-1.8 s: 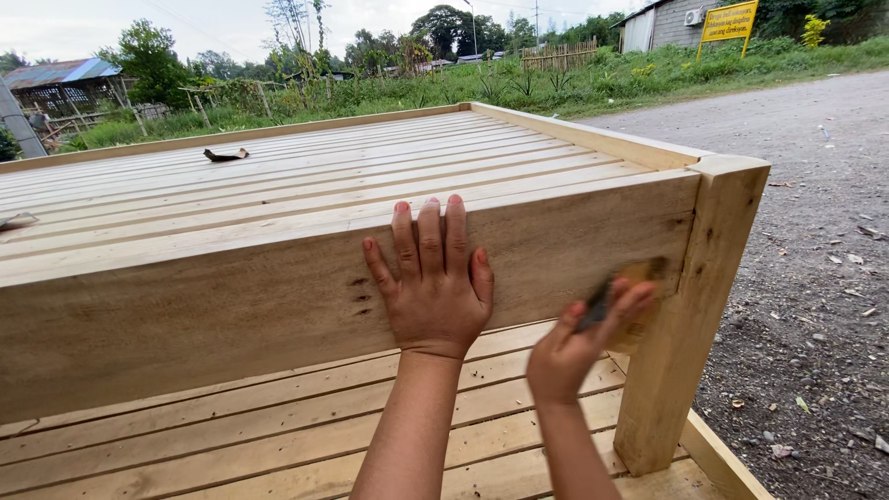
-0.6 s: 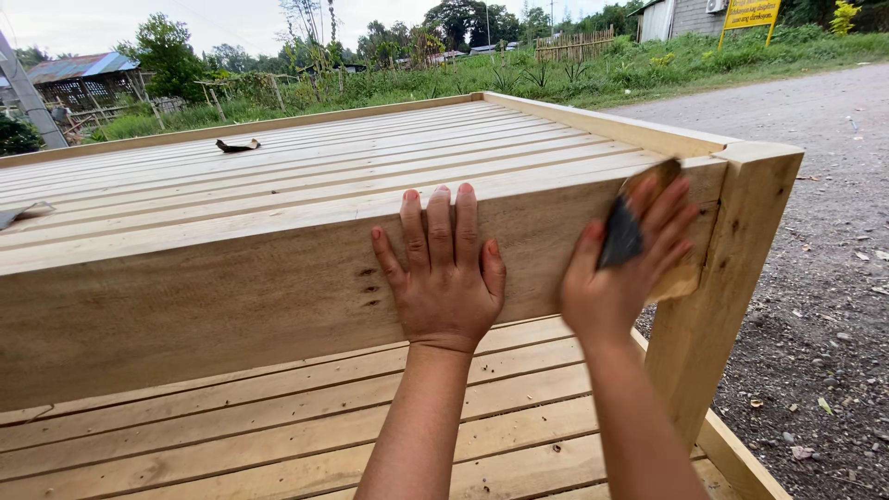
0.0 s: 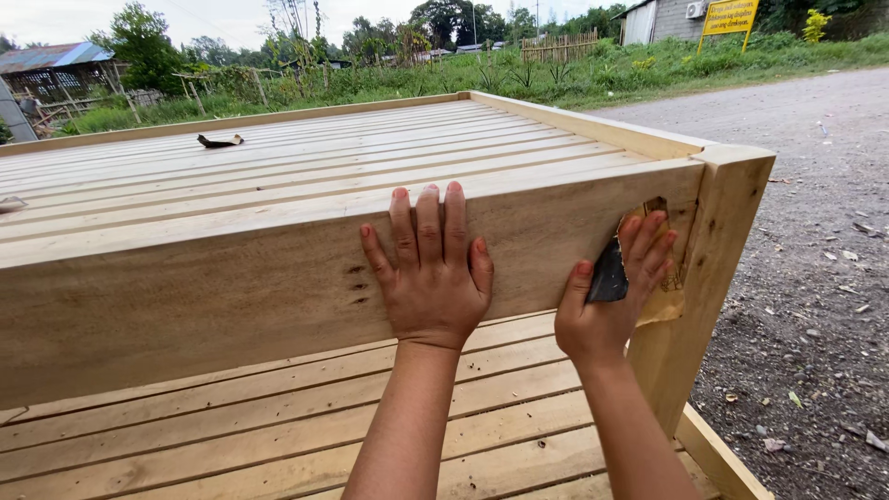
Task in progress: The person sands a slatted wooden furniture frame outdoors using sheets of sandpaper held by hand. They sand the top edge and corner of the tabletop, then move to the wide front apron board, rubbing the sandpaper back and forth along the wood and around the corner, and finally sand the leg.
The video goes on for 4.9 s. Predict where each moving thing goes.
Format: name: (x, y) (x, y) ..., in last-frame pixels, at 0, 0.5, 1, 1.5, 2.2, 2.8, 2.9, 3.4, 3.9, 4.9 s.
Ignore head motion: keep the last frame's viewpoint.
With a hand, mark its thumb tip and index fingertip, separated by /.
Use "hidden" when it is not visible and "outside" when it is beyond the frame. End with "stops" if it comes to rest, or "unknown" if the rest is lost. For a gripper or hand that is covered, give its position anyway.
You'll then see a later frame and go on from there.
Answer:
tan-backed gray sandpaper sheet: (640, 264) (659, 239) (654, 261) (674, 218) (679, 219) (666, 264) (676, 238) (690, 182) (679, 215) (636, 216)
right hand: (588, 238)/(642, 189) (611, 223)/(668, 175) (605, 233)/(647, 181) (619, 220)/(656, 169) (623, 221)/(669, 169) (618, 242)/(664, 187) (622, 225)/(670, 169) (632, 194)/(677, 140) (625, 213)/(672, 152) (565, 219)/(598, 164)

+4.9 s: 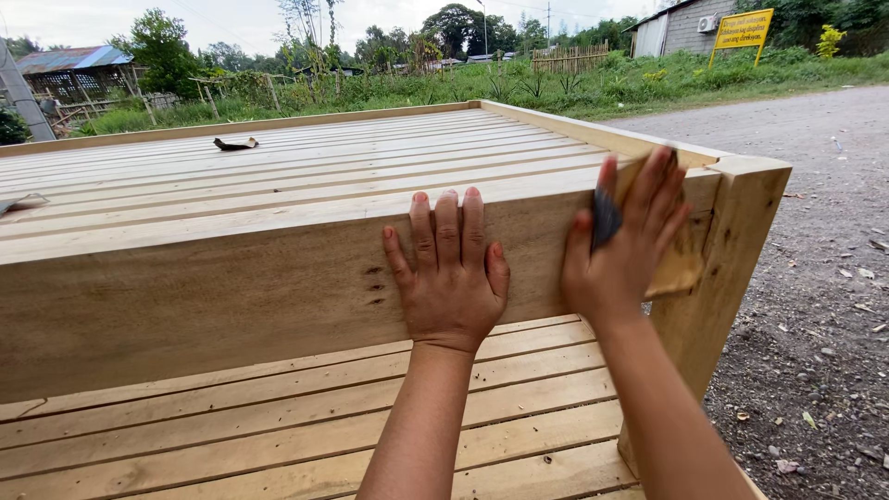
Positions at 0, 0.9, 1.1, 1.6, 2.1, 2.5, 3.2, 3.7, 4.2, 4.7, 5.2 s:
tan-backed gray sandpaper sheet: (649, 226) (626, 240) (630, 241) (667, 199) (666, 273) (677, 270) (681, 270) (601, 252) (566, 265) (535, 243) (483, 239)
left hand: (491, 242)/(468, 189) (492, 242)/(470, 190) (494, 242)/(471, 188) (492, 243)/(470, 190) (492, 242)/(469, 190) (492, 242)/(470, 189) (491, 243)/(471, 190) (488, 243)/(470, 191) (292, 247)/(264, 211) (300, 250)/(278, 211) (304, 253)/(279, 211)
right hand: (577, 228)/(611, 174) (561, 240)/(595, 185) (560, 245)/(589, 189) (598, 217)/(640, 162) (614, 248)/(665, 196) (630, 249)/(676, 193) (625, 261)/(664, 204) (537, 256)/(561, 195) (534, 238)/(584, 185) (462, 245)/(499, 186) (406, 259)/(433, 200)

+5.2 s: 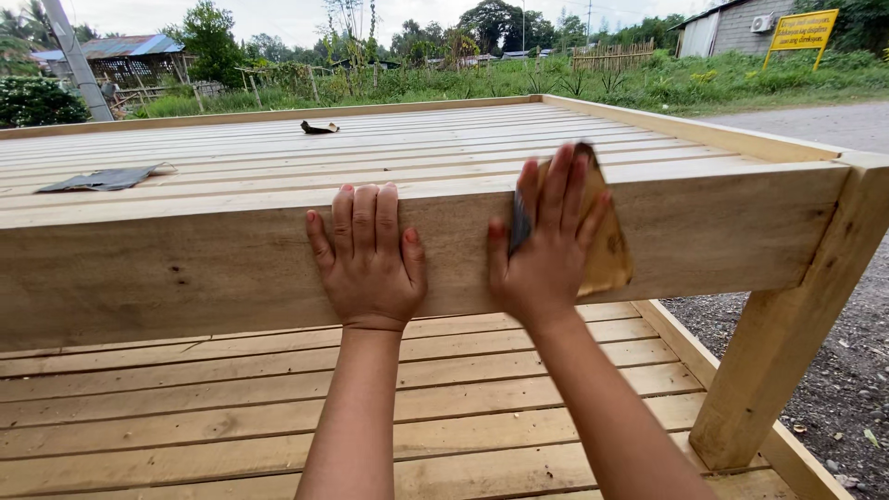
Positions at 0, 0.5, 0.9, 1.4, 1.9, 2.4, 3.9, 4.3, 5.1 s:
tan-backed gray sandpaper sheet: (572, 225) (515, 285) (608, 259) (517, 271) (624, 268) (767, 261) (552, 269) (739, 261) (557, 252)
left hand: (407, 228)/(387, 188) (407, 228)/(390, 184) (398, 230)/(384, 185) (391, 231)/(378, 187) (386, 232)/(373, 186) (382, 235)/(366, 190) stops
right hand: (494, 240)/(526, 186) (441, 280)/(446, 230) (543, 250)/(584, 194) (467, 278)/(489, 222) (577, 260)/(626, 219) (723, 240)/(793, 210) (511, 271)/(533, 219) (687, 240)/(742, 205) (503, 256)/(539, 198)

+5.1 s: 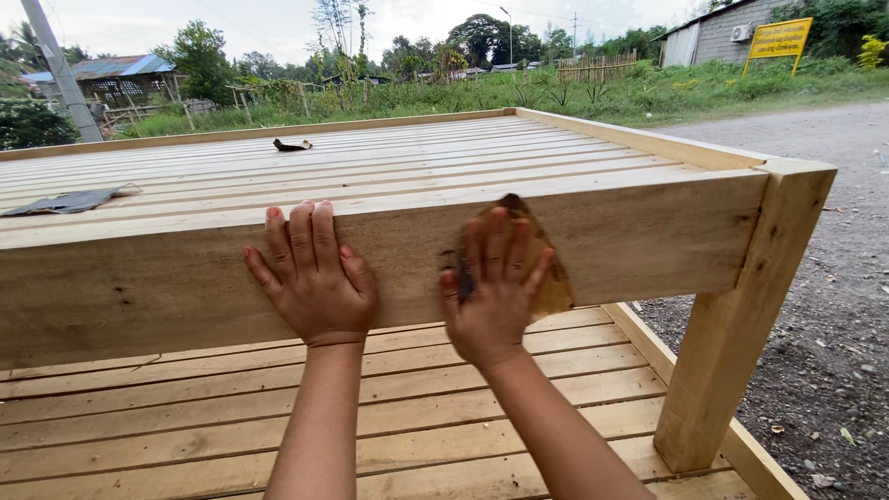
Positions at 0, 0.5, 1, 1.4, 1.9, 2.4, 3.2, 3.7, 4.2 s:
tan-backed gray sandpaper sheet: (514, 261) (653, 263) (593, 290) (581, 286) (554, 271) (581, 217) (620, 217) (667, 231) (696, 254)
left hand: (341, 248)/(322, 204) (347, 243)/(323, 200) (445, 229)/(418, 199) stops
right hand: (462, 266)/(495, 209) (601, 240)/(655, 200) (527, 279)/(554, 227) (510, 277)/(533, 224) (488, 274)/(491, 225) (515, 251)/(527, 202) (557, 238)/(591, 188) (611, 214)/(674, 179) (642, 228)/(706, 205)

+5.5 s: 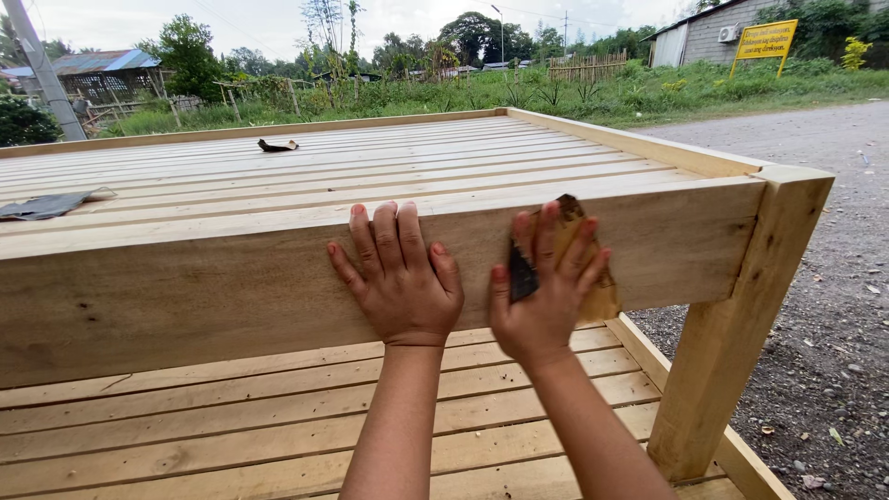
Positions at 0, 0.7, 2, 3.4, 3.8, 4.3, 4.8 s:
tan-backed gray sandpaper sheet: (563, 265) (675, 317) (592, 312) (544, 298) (583, 294) (616, 289) (651, 297)
right hand: (519, 267)/(550, 218) (633, 326)/(690, 280) (573, 317)/(592, 263) (516, 289)/(539, 248) (558, 286)/(576, 237) (572, 278)/(601, 231) (592, 293)/(636, 244)

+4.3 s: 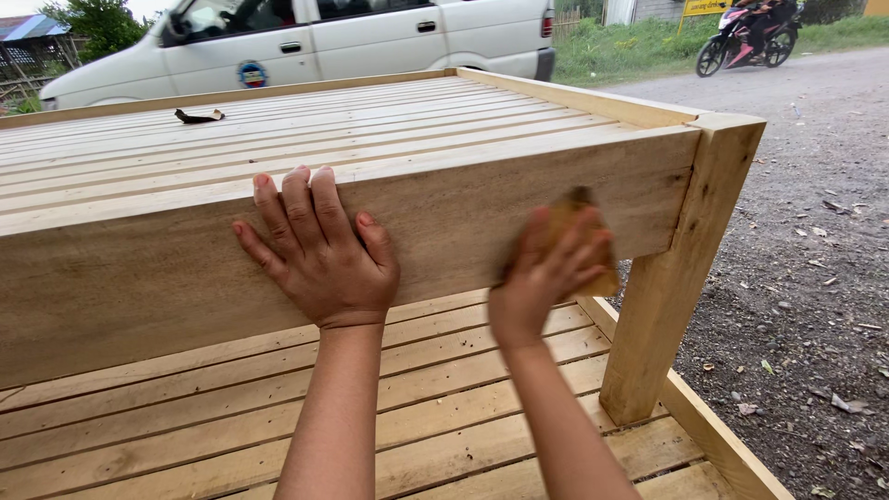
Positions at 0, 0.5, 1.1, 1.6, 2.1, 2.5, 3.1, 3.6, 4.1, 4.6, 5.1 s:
tan-backed gray sandpaper sheet: (565, 250) (600, 255) (510, 263) (506, 263) (506, 256) (619, 254) (511, 258) (494, 265) (483, 266) (470, 268) (646, 192)
right hand: (523, 242)/(547, 191) (543, 255)/(582, 202) (485, 266)/(495, 216) (483, 252)/(496, 205) (484, 262)/(490, 214) (553, 236)/(639, 206) (486, 255)/(493, 205) (462, 257)/(446, 227) (462, 257)/(436, 223) (447, 280)/(439, 226) (582, 183)/(626, 131)

